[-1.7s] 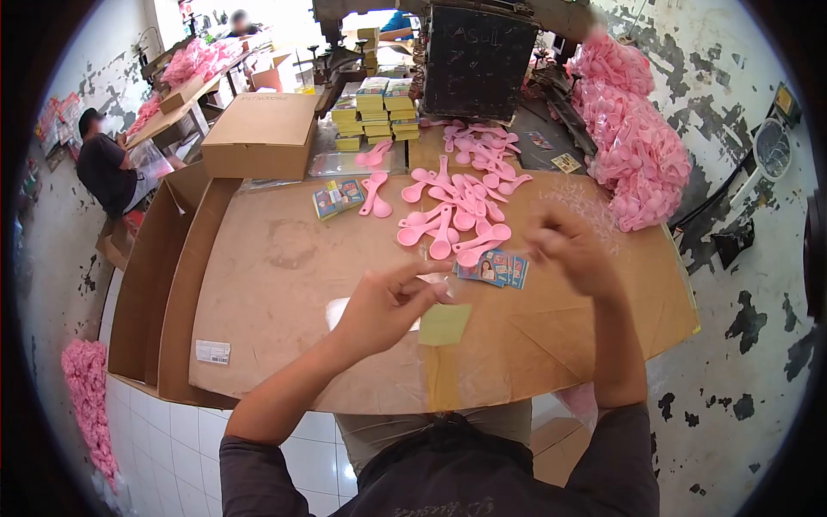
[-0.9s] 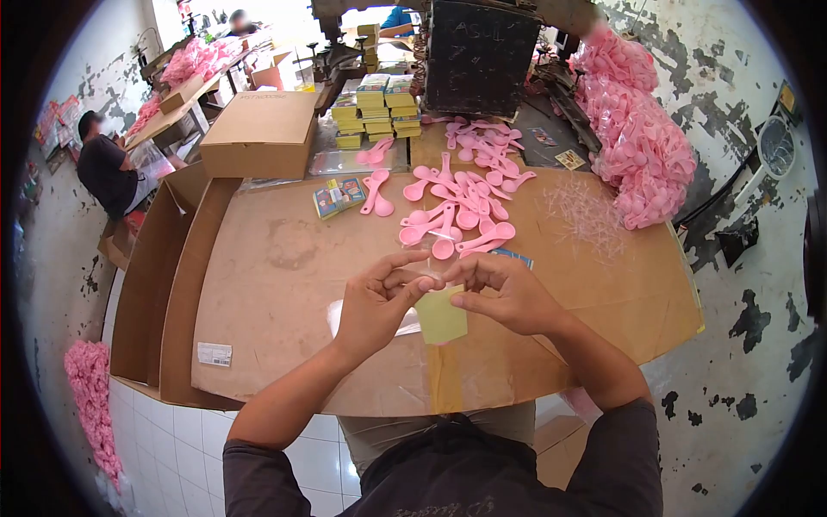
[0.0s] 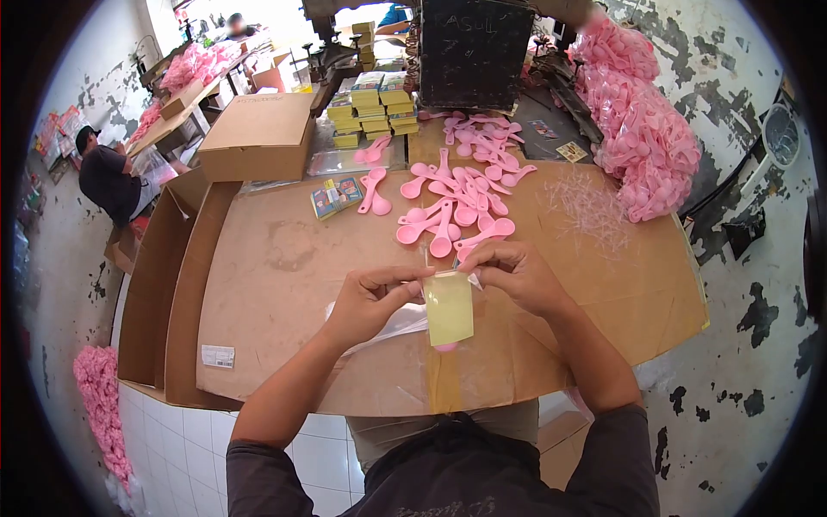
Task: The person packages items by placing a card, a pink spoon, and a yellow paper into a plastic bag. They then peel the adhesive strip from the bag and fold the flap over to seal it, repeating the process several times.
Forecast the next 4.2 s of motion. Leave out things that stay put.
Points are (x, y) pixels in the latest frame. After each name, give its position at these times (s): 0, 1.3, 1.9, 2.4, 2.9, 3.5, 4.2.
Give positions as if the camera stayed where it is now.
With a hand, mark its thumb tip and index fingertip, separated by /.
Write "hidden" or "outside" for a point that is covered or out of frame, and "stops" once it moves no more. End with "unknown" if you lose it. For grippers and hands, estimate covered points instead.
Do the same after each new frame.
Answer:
clear bag packed with card and pink spoon: (448, 309) (134, 250) hidden hidden hidden hidden hidden
clear plastic bag: hidden (413, 312) (413, 312) (413, 312) (403, 301) (393, 304) (407, 310)
blue picture card with yellow back: hidden (484, 266) (484, 266) (484, 266) (488, 257) (464, 275) (444, 296)
left hand: (417, 285)/(429, 271) (146, 273)/(125, 254) (407, 299)/(402, 265) (406, 294)/(400, 275) (405, 289)/(396, 280) (406, 282)/(401, 271) (426, 303)/(428, 274)
right hand: (475, 273)/(461, 268) outside unknown

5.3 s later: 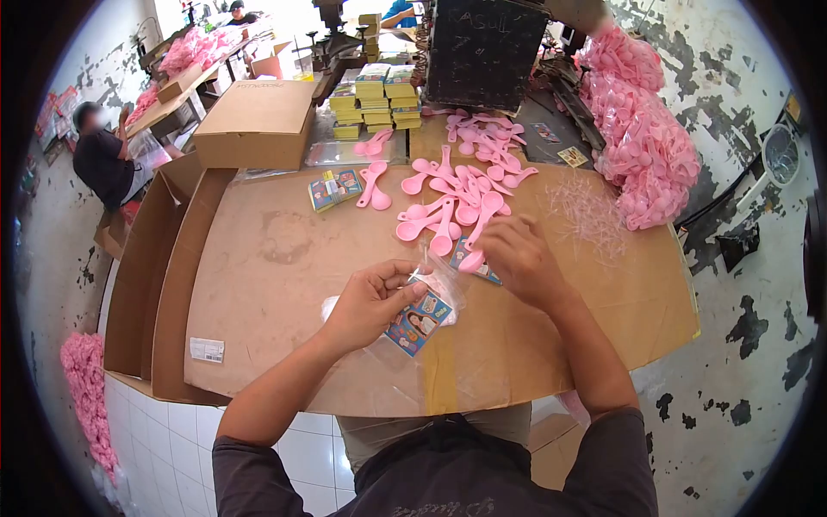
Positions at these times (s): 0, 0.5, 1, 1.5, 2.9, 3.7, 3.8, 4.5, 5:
clear plastic bag: (413, 321) (416, 334) (423, 341) (414, 343) (438, 343) (458, 352) (457, 352) (448, 311) (454, 304)
blue picture card with yellow back: (419, 322) (422, 334) (430, 344) (426, 348) (441, 339) (448, 349) (449, 349) (434, 310) (449, 309)
pink plastic spoon: (477, 257) (463, 287) (461, 292) (414, 338) (453, 314) (463, 321) (467, 324) (451, 279) hidden
left hand: (424, 287)/(431, 272) (433, 302)/(440, 293) (436, 310)/(449, 300) (437, 305)/(452, 296) (435, 300)/(438, 272) (447, 315)/(450, 278) (444, 315)/(449, 279) (413, 262)/(431, 264) (423, 278)/(430, 267)
right hand: (485, 259)/(479, 246) (477, 286)/(465, 270) (468, 290)/(455, 286) (468, 299)/(454, 275) (458, 285)/(457, 265) (468, 292)/(467, 268) (470, 284)/(470, 262) (543, 236)/(539, 211) (465, 276)/(457, 269)

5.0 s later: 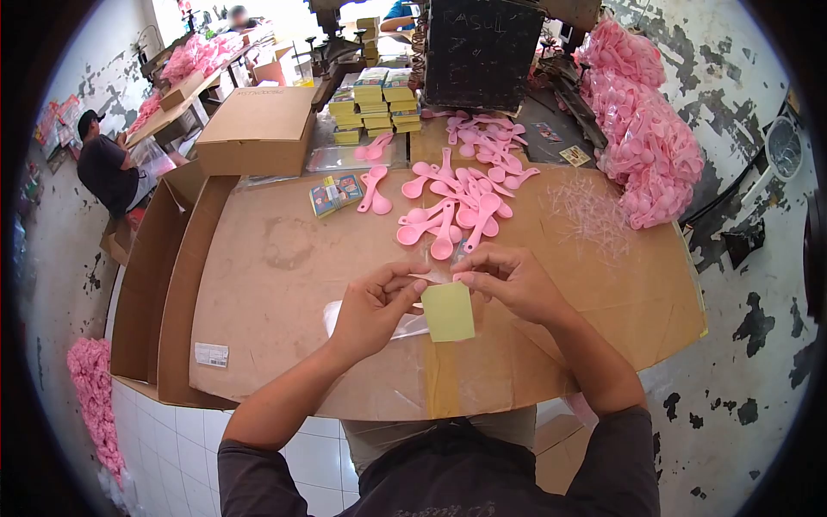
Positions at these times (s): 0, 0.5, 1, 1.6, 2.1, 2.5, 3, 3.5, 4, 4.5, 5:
clear plastic bag: (447, 310) (448, 313) (447, 317) (439, 299) (185, 200) hidden hidden hidden hidden hidden hidden
blue picture card with yellow back: (448, 313) (447, 317) (444, 318) (439, 301) (181, 204) hidden hidden hidden hidden hidden hidden
clear plastic bag: hidden hidden hidden hidden (390, 314) (403, 310) (399, 308) (399, 323) (411, 338) (409, 330) (420, 343)
blue picture card with yellow back: (481, 265) (481, 265) (481, 265) (481, 265) (481, 265) (484, 260) (465, 271) (458, 280) (423, 328) (416, 317) (427, 332)
pink plastic spoon: (482, 220) (482, 220) (482, 220) (482, 220) (482, 220) (482, 220) (482, 220) (482, 220) (482, 220) (485, 220) (455, 266)
left hand: (421, 283)/(428, 272) (414, 292)/(425, 279) (421, 290)/(425, 282) (415, 279)/(416, 258) (179, 218)/(190, 200) (403, 288)/(398, 264) (398, 281)/(398, 260) (421, 292)/(415, 263) (428, 306)/(431, 276) (419, 289)/(422, 276) (431, 303)/(438, 291)
right hand: (464, 280)/(456, 273) (473, 283)/(461, 278) (473, 288)/(460, 284) (460, 296)/(449, 274) (511, 256)/(514, 234) (505, 257)/(510, 241) (484, 268)/(480, 249) (483, 271)/(476, 249) (459, 302)/(455, 288) (490, 234)/(484, 213) (456, 270)/(467, 210)

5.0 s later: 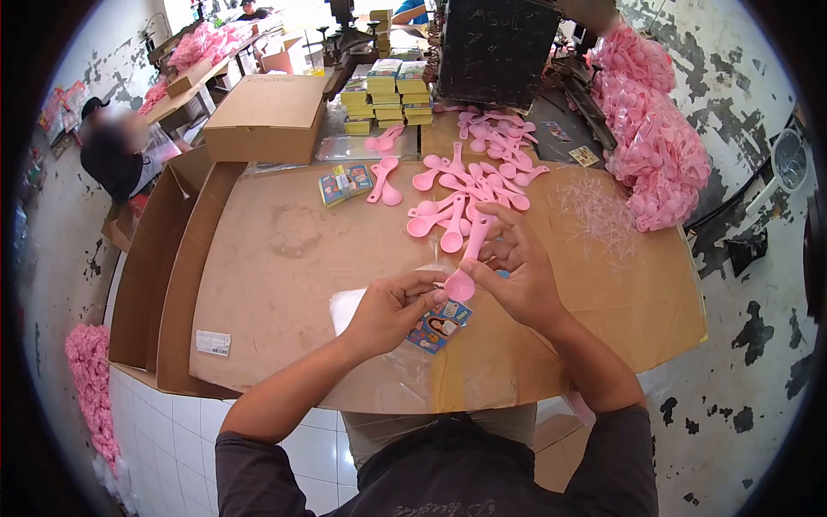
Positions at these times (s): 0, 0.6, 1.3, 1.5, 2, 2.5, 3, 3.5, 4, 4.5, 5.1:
clear plastic bag: (428, 336) (431, 332) (471, 297) (463, 316) (451, 333) (446, 315) (451, 308) (458, 310) (458, 310) (452, 301) (172, 179)
blue picture card with yellow back: (438, 324) (434, 326) (475, 317) (463, 327) (451, 342) (447, 321) (453, 309) (459, 311) (460, 310) (453, 300) (166, 185)
pink plastic spoon: (469, 258) (442, 322) (476, 294) (470, 306) (457, 330) (446, 350) (452, 336) (458, 347) (457, 344) (452, 336) (186, 160)
left hand: (442, 296)/(448, 283) (434, 284)/(445, 280) (451, 301)/(461, 262) (446, 291)/(456, 269) (450, 308)/(456, 278) (432, 279)/(434, 254) (429, 276)/(432, 247) (433, 286)/(441, 274) (431, 284)/(442, 281) (425, 283)/(432, 265) (191, 200)/(206, 179)
right hand: (469, 263)/(482, 203) (480, 265)/(458, 263) (485, 274)/(485, 262) (482, 257)/(484, 244) (479, 262)/(476, 250) (627, 220)/(629, 195) (468, 293)/(457, 272) (478, 279)/(470, 272) (482, 285)/(471, 280) (471, 299)/(457, 279) (518, 257)/(521, 237)

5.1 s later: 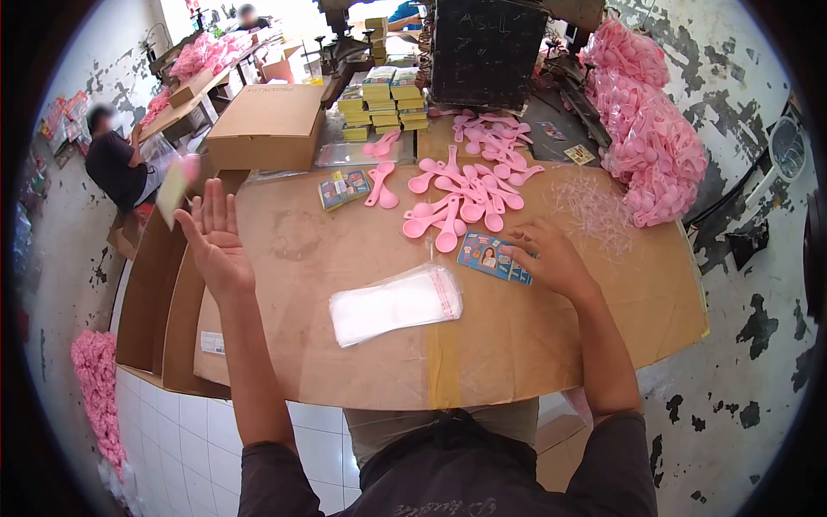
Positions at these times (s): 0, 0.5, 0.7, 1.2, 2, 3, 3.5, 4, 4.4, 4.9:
clear plastic bag: (394, 305) (407, 301) (403, 303) (397, 292) (407, 314) (414, 322) (413, 319) (419, 326) (425, 330) (420, 336)
blue picture card with yellow back: (485, 253) (491, 249) (491, 245) (466, 258) (459, 274) (421, 308) (420, 304) (429, 311) (432, 317) (421, 339)
pink plastic spoon: hidden hidden hidden hidden hidden hidden (487, 208) (469, 251) (439, 295) (417, 334)
left hand: (196, 205)/(209, 186) (413, 282)/(407, 268) (411, 281)/(405, 270) (405, 267)/(402, 247) (428, 294)/(426, 257) (427, 289)/(432, 280) (426, 286)/(430, 271) (436, 297)/(441, 276) (436, 293)/(446, 281) (435, 296)/(451, 295)
right hand: (511, 254)/(514, 235) (515, 245)/(520, 235) (509, 242)/(511, 237) (484, 256)/(481, 242) (479, 263)/(479, 240) (488, 205)/(496, 192) (490, 210)/(496, 205) (465, 248)/(468, 199) (455, 262)/(449, 246) (453, 300)/(436, 294)

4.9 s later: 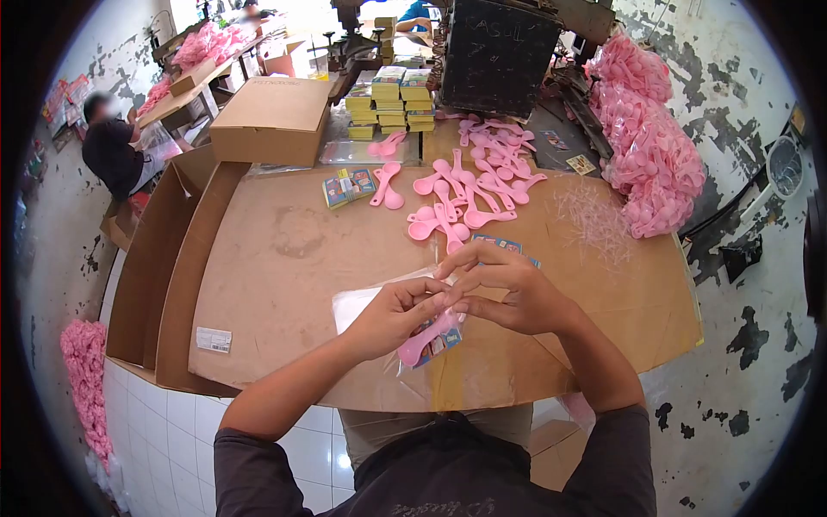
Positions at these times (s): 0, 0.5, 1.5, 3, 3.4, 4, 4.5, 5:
clear plastic bag: (428, 339) (420, 348) (460, 326) (447, 316) (454, 310) (458, 312) stops
blue picture card with yellow back: (438, 341) (429, 344) (460, 328) (445, 318) (454, 312) (456, 314) stops
pink plastic spoon: (428, 336) (415, 352) (450, 358) (455, 288) (462, 281) hidden hidden hidden
left hand: (445, 299)/(459, 298) (450, 308)/(463, 296) (463, 302)/(468, 272) (436, 279)/(440, 271) (435, 284)/(443, 275) (433, 292)/(440, 283) (428, 292)/(442, 282) (435, 292)/(439, 286)
right hand: (467, 303)/(450, 297) (455, 324)/(441, 311) (498, 249)/(497, 234) (468, 295)/(459, 278) (472, 281)/(465, 272) (478, 284)/(472, 280) (482, 290)/(475, 282) (480, 291)/(474, 285)

